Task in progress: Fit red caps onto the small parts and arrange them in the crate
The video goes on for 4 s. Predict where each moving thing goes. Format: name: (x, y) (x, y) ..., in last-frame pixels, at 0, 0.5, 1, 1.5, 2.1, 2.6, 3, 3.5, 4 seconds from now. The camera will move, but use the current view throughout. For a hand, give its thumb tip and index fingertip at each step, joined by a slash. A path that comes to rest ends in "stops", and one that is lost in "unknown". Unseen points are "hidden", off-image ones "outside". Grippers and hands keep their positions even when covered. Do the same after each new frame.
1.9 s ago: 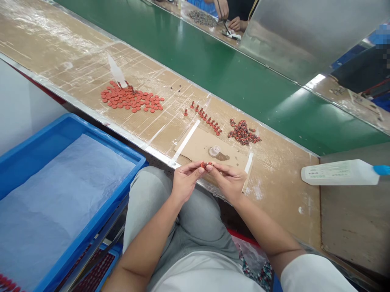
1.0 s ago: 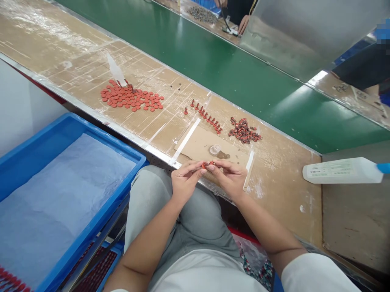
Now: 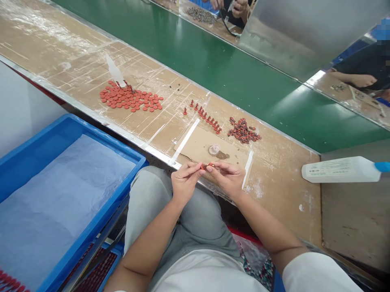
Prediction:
small part with red cap: (206, 165) (207, 166) (208, 166) (208, 166) (209, 167) (209, 176) (210, 176) (211, 175) (211, 166)
left hand: (205, 172)/(201, 163) (206, 173)/(202, 163) (207, 174)/(204, 165) (207, 174)/(201, 164) (205, 173)/(202, 165) (207, 180)/(202, 174) (208, 180)/(203, 176) (208, 179)/(203, 173) (209, 175)/(203, 166)
right hand: (208, 171)/(210, 164) (209, 171)/(211, 164) (209, 170)/(212, 162) (209, 171)/(212, 163) (212, 171)/(214, 162) (210, 179)/(215, 172) (211, 179)/(214, 173) (213, 177)/(216, 170) (214, 168)/(219, 163)

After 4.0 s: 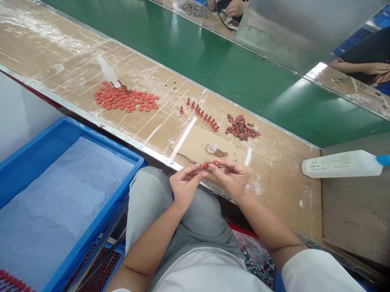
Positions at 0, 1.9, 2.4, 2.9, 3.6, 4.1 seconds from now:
small part with red cap: (209, 165) (183, 109) stops
bunch of red-capped small parts: (208, 119) (208, 119) (208, 119) (208, 119) (208, 116) (204, 112)
right hand: (211, 167)/(216, 162) (180, 116)/(181, 114) (184, 111)/(187, 111) (213, 131)/(221, 118) (204, 123)/(213, 119) (197, 114)/(207, 114)

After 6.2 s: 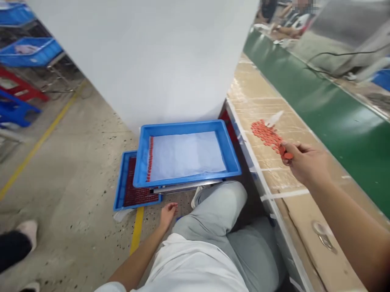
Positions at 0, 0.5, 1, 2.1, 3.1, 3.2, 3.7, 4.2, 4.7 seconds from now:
bunch of red-capped small parts: (285, 152) (199, 155) (188, 157) (166, 166) (170, 167) (169, 167) (164, 171) (156, 175) (156, 174)
right hand: (270, 141)/(272, 148) (194, 151)/(197, 155) (186, 158)/(190, 161) (166, 168)/(166, 165) (175, 169)/(173, 167) (175, 169)/(172, 167) (168, 173)/(164, 174) (158, 177)/(154, 177) (158, 176)/(155, 175)

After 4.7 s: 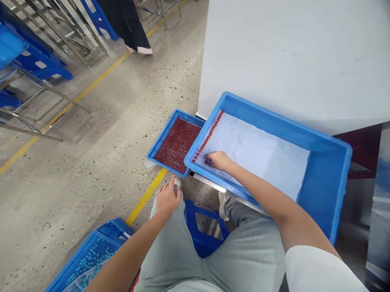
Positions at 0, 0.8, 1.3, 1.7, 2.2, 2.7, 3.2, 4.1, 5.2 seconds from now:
bunch of red-capped small parts: (208, 161) (223, 159) (223, 159) (223, 159) (209, 159) (207, 160) (206, 159) (208, 155) (222, 158)
right hand: (208, 163)/(205, 159) (201, 163)/(199, 160) (216, 151)/(216, 149) (221, 160)/(219, 156) (207, 162)/(205, 160) (205, 163)/(204, 159) (204, 161)/(203, 159) (207, 156)/(205, 154) (221, 157)/(219, 157)

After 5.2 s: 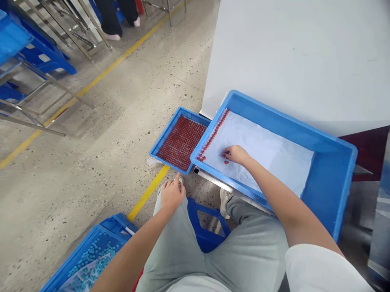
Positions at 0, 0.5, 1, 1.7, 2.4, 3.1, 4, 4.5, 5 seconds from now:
bunch of red-capped small parts: (227, 156) (223, 153) (220, 154) (209, 154) (228, 159) (219, 155) (215, 152) (212, 150) (217, 147)
right hand: (225, 155)/(224, 155) (220, 152)/(221, 152) (218, 156)/(216, 153) (208, 155)/(207, 154) (228, 159)/(228, 155) (217, 157)/(216, 157) (214, 155)/(213, 153) (211, 153)/(209, 151) (215, 150)/(213, 147)

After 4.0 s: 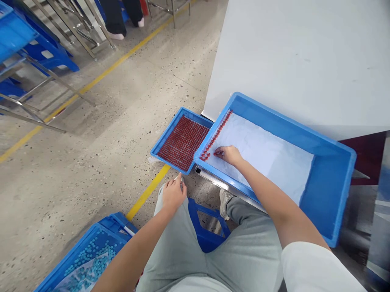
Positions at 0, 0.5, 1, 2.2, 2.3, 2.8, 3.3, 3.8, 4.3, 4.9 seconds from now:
bunch of red-capped small parts: (218, 152) (215, 151) (220, 147) (222, 150) (223, 152) (224, 152) (216, 149) (215, 148) (237, 144) (233, 157)
right hand: (217, 155)/(215, 153) (214, 153)/(211, 151) (218, 150)/(216, 148) (218, 150)/(220, 149) (218, 152)/(221, 150) (222, 155)/(221, 151) (214, 150)/(215, 148) (215, 150)/(214, 147) (234, 148)/(232, 144) (231, 160)/(229, 156)

